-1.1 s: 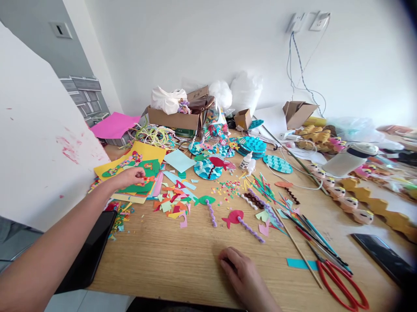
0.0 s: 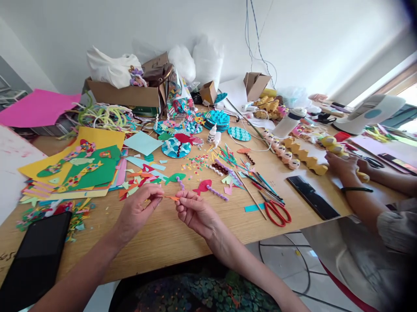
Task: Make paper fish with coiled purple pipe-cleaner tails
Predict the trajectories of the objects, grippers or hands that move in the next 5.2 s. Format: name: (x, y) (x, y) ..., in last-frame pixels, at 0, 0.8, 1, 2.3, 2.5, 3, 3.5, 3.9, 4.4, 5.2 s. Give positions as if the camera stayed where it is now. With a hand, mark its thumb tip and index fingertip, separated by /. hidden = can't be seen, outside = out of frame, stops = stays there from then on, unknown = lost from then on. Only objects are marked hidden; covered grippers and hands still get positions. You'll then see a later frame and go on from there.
orange paper fish with confetti decoration: (171, 198) (183, 188) (180, 204) (168, 213) (168, 213) (166, 214) (165, 217) (165, 217) (166, 216) (163, 209)
left hand: (160, 198)/(163, 194) (162, 195)/(160, 190) (148, 197)/(150, 195) (159, 224)/(165, 226) (159, 223)/(164, 226) (156, 222)/(162, 225) (149, 218)/(157, 219) (153, 216)/(158, 219) (153, 220)/(159, 219) (152, 214)/(157, 201)
right hand: (183, 198)/(180, 195) (183, 193)/(186, 195) (182, 203)/(177, 206) (174, 222)/(171, 226) (173, 222)/(169, 226) (177, 220)/(172, 223) (181, 222)/(173, 224) (182, 220)/(174, 223) (179, 212)/(172, 210) (175, 203)/(171, 209)

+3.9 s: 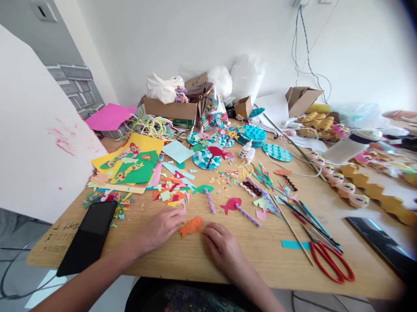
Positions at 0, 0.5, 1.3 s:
orange paper fish with confetti decoration: (192, 226) (191, 225) (191, 217)
left hand: (181, 222)/(184, 225) (180, 225)/(185, 226) (181, 220)/(186, 208)
right hand: (208, 234)/(199, 234) (205, 225)/(198, 220) (203, 214)/(199, 219)

